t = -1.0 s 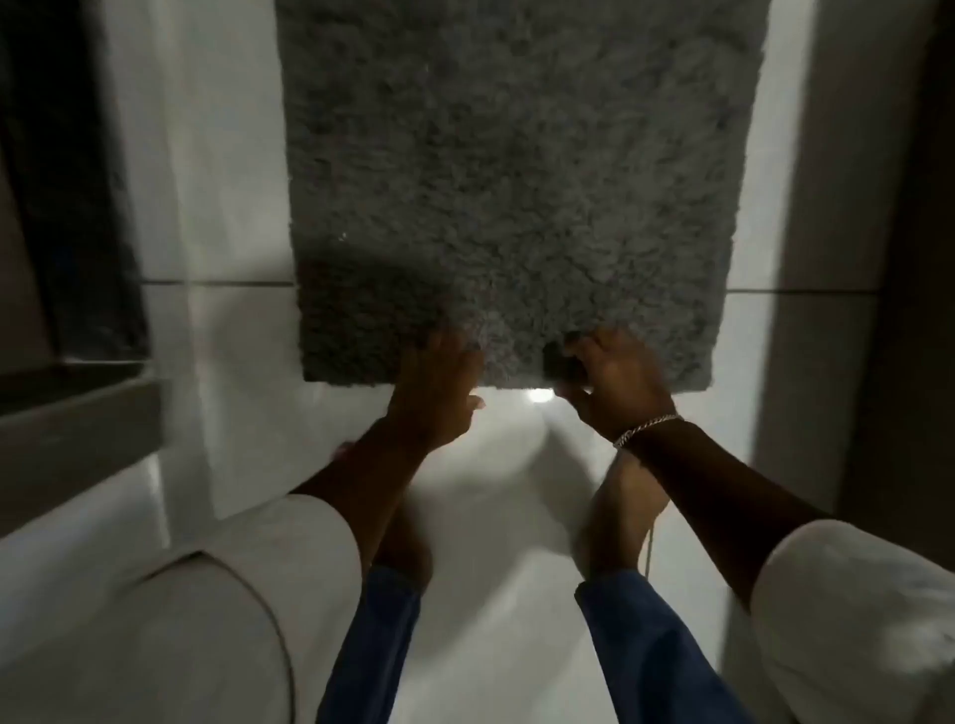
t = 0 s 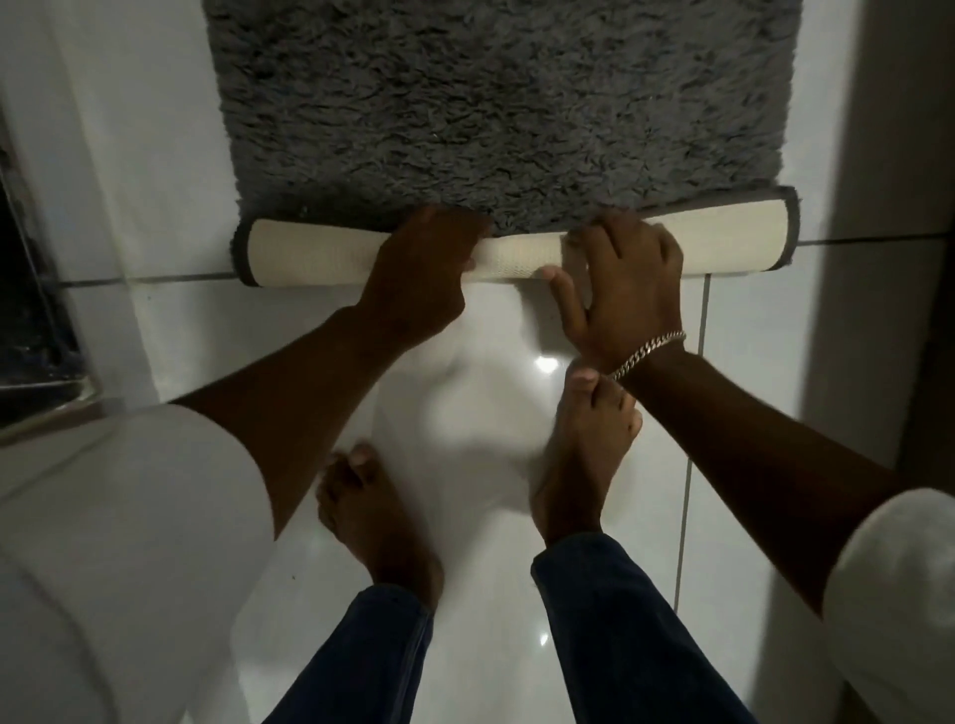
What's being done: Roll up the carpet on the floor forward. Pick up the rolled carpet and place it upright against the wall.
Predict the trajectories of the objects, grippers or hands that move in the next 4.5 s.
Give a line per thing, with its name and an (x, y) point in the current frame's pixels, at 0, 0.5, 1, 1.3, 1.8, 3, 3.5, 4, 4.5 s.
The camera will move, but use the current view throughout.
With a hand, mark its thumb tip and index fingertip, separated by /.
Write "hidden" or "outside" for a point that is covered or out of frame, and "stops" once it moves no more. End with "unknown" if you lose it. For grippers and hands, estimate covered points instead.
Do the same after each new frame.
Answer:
gray shaggy carpet with cream backing: (512, 164) (518, 57) outside outside outside outside outside hidden hidden
left hand: (457, 268)/(477, 231) (526, 202)/(499, 112) (537, 87)/outside outside outside outside outside unknown
right hand: (558, 266)/(580, 245) (573, 136)/(600, 81) outside outside outside outside outside unknown

